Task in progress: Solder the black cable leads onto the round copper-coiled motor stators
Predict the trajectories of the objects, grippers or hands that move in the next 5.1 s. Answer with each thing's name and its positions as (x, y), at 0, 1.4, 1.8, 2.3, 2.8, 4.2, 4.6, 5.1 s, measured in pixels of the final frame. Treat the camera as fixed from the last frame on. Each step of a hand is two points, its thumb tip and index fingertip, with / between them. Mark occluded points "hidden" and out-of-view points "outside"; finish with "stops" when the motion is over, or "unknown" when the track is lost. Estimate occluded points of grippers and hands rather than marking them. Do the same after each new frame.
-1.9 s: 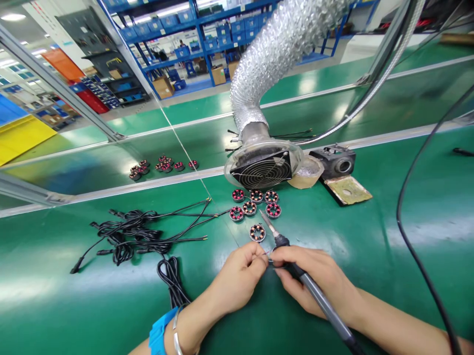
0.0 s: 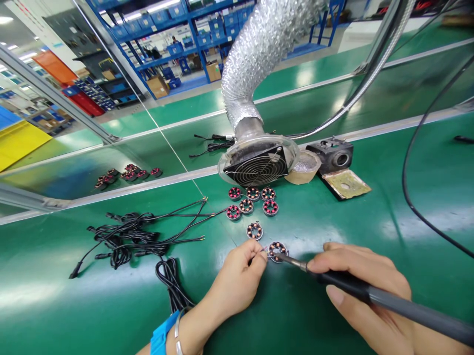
soldering iron: (369, 294) (293, 263) (293, 264) (297, 269) (288, 256) (292, 263) (296, 260) (299, 255)
copper-coiled motor stator: (278, 252) (275, 253) (275, 265) (278, 290) (300, 324) (300, 324) (300, 324) hidden
copper-coiled motor stator: (254, 231) (254, 231) (254, 231) (254, 231) (267, 252) (270, 264) (272, 261) (275, 254)
thin silver solder wire: (163, 134) (160, 114) (165, 125) (166, 123) (174, 131) (171, 129) (160, 129) (181, 124)
left hand: (265, 252)/(261, 267) (262, 261)/(261, 269) (268, 263)/(267, 276) (243, 235)/(250, 234) (257, 245)/(258, 254) (257, 253)/(253, 264) (261, 263)/(257, 273) (270, 269)/(265, 278)
right hand: (331, 281)/(316, 277) (280, 265)/(264, 253) (279, 263)/(269, 264) (282, 275)/(269, 262) (282, 261)/(260, 246) (287, 269)/(264, 257) (287, 267)/(267, 254) (282, 260)/(268, 245)

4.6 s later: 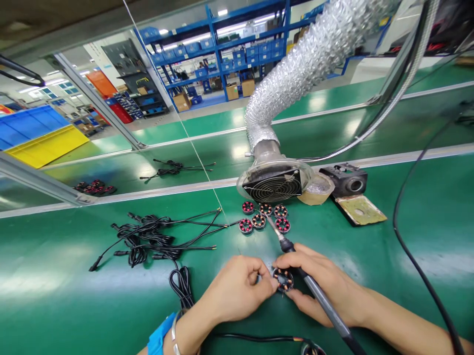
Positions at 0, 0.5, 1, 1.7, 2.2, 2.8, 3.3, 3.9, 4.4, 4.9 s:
soldering iron: (309, 281) (312, 276) (307, 270) (310, 273) hidden hidden (309, 268) (325, 283) (310, 281) (314, 272)
copper-coiled motor stator: (283, 279) (286, 273) (284, 273) (284, 272) hidden hidden (291, 268) (288, 275) (279, 266) (283, 269)
coiled black cable: hidden hidden hidden hidden (152, 251) (164, 257) (154, 273) (186, 283) (187, 280) (186, 278)
thin silver solder wire: (193, 145) (211, 142) (210, 121) (190, 135) (174, 150) (177, 147) (210, 156) (223, 129) (178, 129) (193, 136)
left hand: (273, 280)/(268, 289) (282, 287)/(276, 296) (276, 287)/(273, 288) (275, 288)/(273, 291) (180, 286)/(175, 303) (163, 241)/(166, 243) (213, 271)/(212, 280) (281, 264)/(280, 284) (274, 254)/(271, 270) (278, 267)/(275, 278)
right hand: (299, 287)/(280, 270) (293, 280)/(281, 261) (290, 280)/(285, 259) (289, 280)/(280, 261) unknown

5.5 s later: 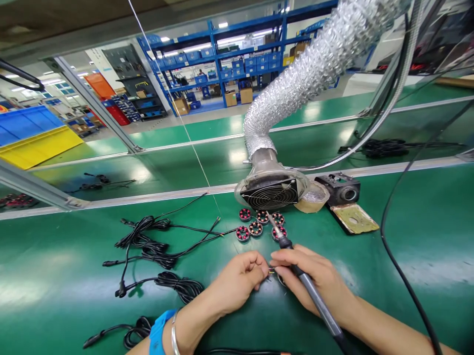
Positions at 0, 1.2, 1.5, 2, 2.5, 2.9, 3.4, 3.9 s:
soldering iron: (305, 278) (344, 276) (343, 280) (349, 284) (304, 287) (303, 286) (303, 283) (317, 287)
thin silver solder wire: (193, 146) (195, 156) (196, 156) (195, 155) (195, 154) (197, 153) (194, 153) (191, 152)
right hand: (285, 268)/(274, 257) (316, 270)/(307, 264) (316, 275)/(305, 270) (321, 278)/(309, 270) (284, 273)/(270, 269) (285, 276)/(270, 270) (285, 273)/(271, 264) (295, 273)/(280, 259)

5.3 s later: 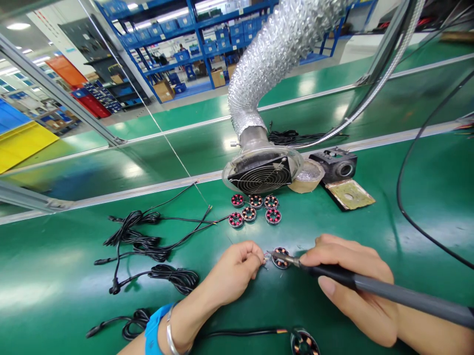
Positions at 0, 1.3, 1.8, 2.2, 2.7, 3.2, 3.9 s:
soldering iron: (355, 281) (305, 284) (304, 269) (303, 263) (364, 279) (355, 279) (359, 284)
right hand: (324, 279)/(308, 269) (283, 265)/(268, 262) (284, 262)/(272, 256) (282, 259)/(270, 247) (327, 272)/(307, 261) (324, 274)/(310, 273) (328, 281)/(311, 274)

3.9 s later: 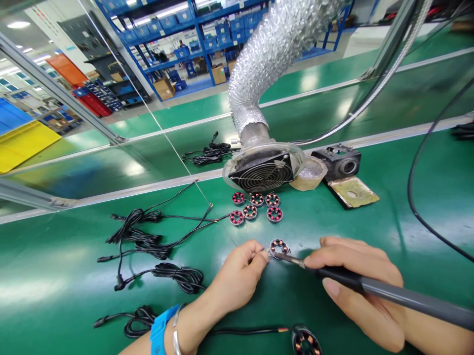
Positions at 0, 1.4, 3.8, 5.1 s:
soldering iron: (363, 284) (295, 266) hidden (172, 108)
copper-coiled motor stator: (306, 341) (306, 341) hidden (160, 148)
coiled black cable: (140, 320) (140, 320) (58, 343) (109, 148)
coiled black cable: (180, 275) (178, 278) (62, 333) (138, 128)
bunch of black cables: (212, 153) (212, 153) (212, 153) (98, 175)
thin silver solder wire: (164, 134) (166, 126) (120, 146) hidden
left hand: (269, 251)/(261, 266) (263, 260)/(263, 267) (62, 344)/(77, 327) (110, 166)/(104, 160)
right hand: (330, 280)/(313, 273) (283, 262)/(270, 253) unknown

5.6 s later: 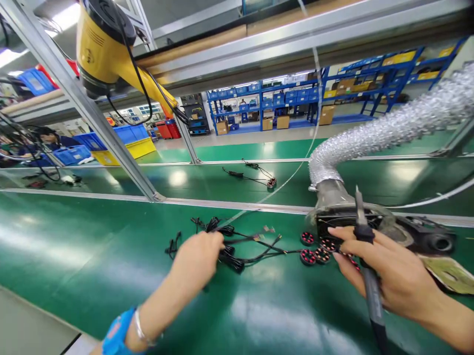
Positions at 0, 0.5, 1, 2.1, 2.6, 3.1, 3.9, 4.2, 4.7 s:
soldering iron: (368, 271) (411, 324) (391, 291) (425, 308) (424, 314) (397, 316) (389, 333) stops
red-coiled motor stator: hidden (438, 295) (438, 295) (438, 295) (438, 295) (444, 328) (417, 328) (413, 321) (423, 320)
bunch of black cables: (204, 251) (206, 280) stops
coiled black cable: hidden hidden hidden (186, 248) (290, 327) (320, 291) (323, 286) (331, 284) (337, 282)
thin silver solder wire: (304, 163) (285, 190) (299, 177) (198, 173) (261, 199) (286, 173) (283, 172) (282, 174) (286, 179)
left hand: (215, 243)/(218, 246) (275, 272)/(274, 269) (322, 237)/(321, 242) (200, 201)/(196, 202) (282, 329)/(279, 341) (315, 303)/(312, 297) (355, 318)/(351, 330) (348, 306)/(347, 316) (359, 309)/(347, 321)
right hand: (341, 256)/(339, 254) (383, 302)/(381, 301) (373, 285)/(371, 271) (386, 306)/(396, 293) (389, 300)/(397, 292) (381, 311)/(375, 297) (378, 347)/(366, 317) (378, 345)/(365, 318) (380, 344)/(367, 322)

